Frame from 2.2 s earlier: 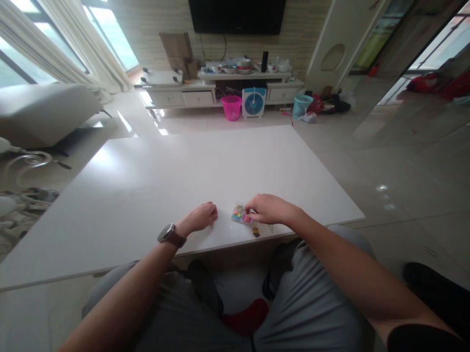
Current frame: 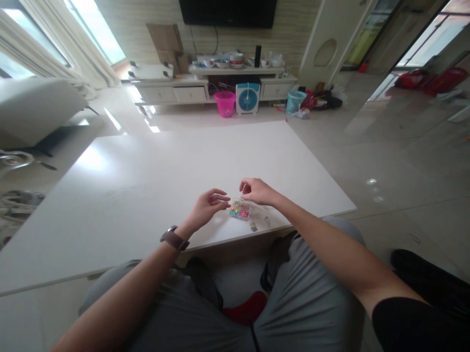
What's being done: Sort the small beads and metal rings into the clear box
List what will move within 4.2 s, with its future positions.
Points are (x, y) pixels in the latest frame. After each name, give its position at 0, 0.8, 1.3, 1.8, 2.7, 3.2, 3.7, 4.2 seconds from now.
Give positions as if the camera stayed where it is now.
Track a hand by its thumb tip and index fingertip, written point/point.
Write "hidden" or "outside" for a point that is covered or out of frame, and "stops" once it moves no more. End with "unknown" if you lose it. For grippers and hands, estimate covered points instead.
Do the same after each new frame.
clear plastic lid: (271, 198) (271, 198) hidden hidden (265, 195) (263, 199) (258, 198) (246, 187)
left hand: (230, 203)/(226, 197) (227, 204)/(227, 202) (226, 203)/(227, 202) (227, 205)/(228, 204) (231, 214)/(236, 207) (232, 215)/(233, 213) (230, 214)/(228, 214) (233, 207)/(231, 199)
right hand: (244, 199)/(240, 194) (238, 203)/(239, 204) (245, 199)/(244, 199) (248, 204)/(245, 203) (265, 204)/(258, 193) (270, 212)/(256, 195) (264, 207)/(253, 193) (249, 197)/(240, 179)

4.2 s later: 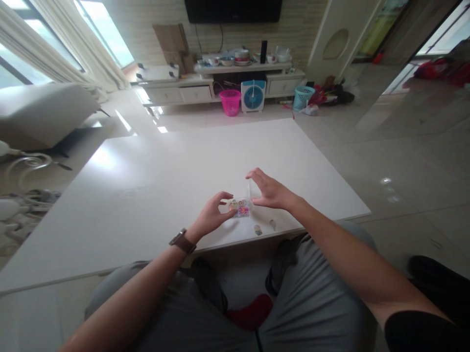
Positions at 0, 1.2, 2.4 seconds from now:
clear plastic lid: (250, 191) (239, 198) (237, 203)
left hand: (236, 210)/(234, 201) (234, 212)/(231, 188) (236, 216)/(235, 197)
right hand: (253, 199)/(244, 181) (238, 211)/(229, 189) (244, 213)/(237, 199)

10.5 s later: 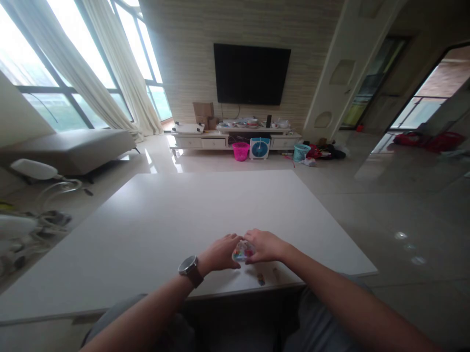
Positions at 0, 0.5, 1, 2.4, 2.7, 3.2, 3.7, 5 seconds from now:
left hand: (240, 267)/(246, 246) (239, 260)/(241, 248) (238, 268)/(241, 250) (241, 267)/(241, 253) (241, 267)/(241, 253) (239, 268)/(242, 254) (240, 268)/(240, 255) (241, 267)/(242, 251)

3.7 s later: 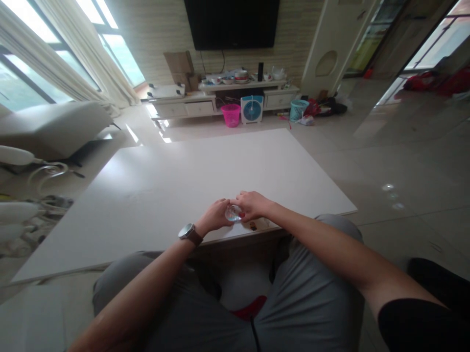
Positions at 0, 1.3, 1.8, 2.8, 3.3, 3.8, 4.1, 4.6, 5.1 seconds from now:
clear box of colorful beads: (234, 213) (235, 212) (238, 212) (235, 212) (231, 210) (230, 210) (235, 205) stops
clear plastic lid: (234, 211) (235, 210) (234, 195) (259, 192) (256, 195) (254, 202) (253, 199) (252, 200) hidden
left hand: (234, 221)/(233, 211) (234, 221)/(234, 208) (230, 198)/(234, 197) (232, 222)/(234, 204) (217, 217)/(221, 200) (226, 220)/(229, 202) (235, 217)/(227, 202) (223, 203)/(226, 203) (233, 198)/(237, 195)
right hand: (242, 218)/(233, 206) (243, 215)/(234, 206) (234, 197)/(234, 196) (259, 188)/(258, 187) (263, 206)/(248, 192) (262, 208)/(250, 196) (257, 205)/(244, 194) (252, 204)/(243, 197) (253, 203)/(246, 198)

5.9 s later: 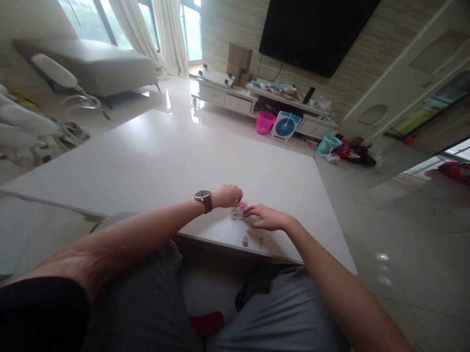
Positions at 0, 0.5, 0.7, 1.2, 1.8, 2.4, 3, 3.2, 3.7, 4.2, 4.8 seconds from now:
small metal ring: hidden (237, 197) (224, 192) (217, 197) (219, 199) stops
small metal ring: hidden hidden hidden hidden hidden hidden (236, 201) (229, 194) (222, 203) (223, 202) (226, 204)
left hand: (238, 203)/(238, 203) (236, 197)/(235, 197) (225, 193)/(223, 193) (217, 197)/(217, 197) (220, 200)/(221, 197) (225, 194)/(233, 194) (240, 200)/(238, 201) (232, 195)/(231, 197) (222, 204)/(218, 202) (220, 200)/(220, 201) (225, 196)/(227, 198)
right hand: (253, 226)/(242, 219) (252, 226)/(242, 219) (251, 225)/(242, 220) (252, 227)/(243, 220) (252, 220)/(246, 217) (249, 223)/(241, 219) (246, 213)/(233, 204) (247, 211)/(238, 205) (247, 211)/(242, 210) stops

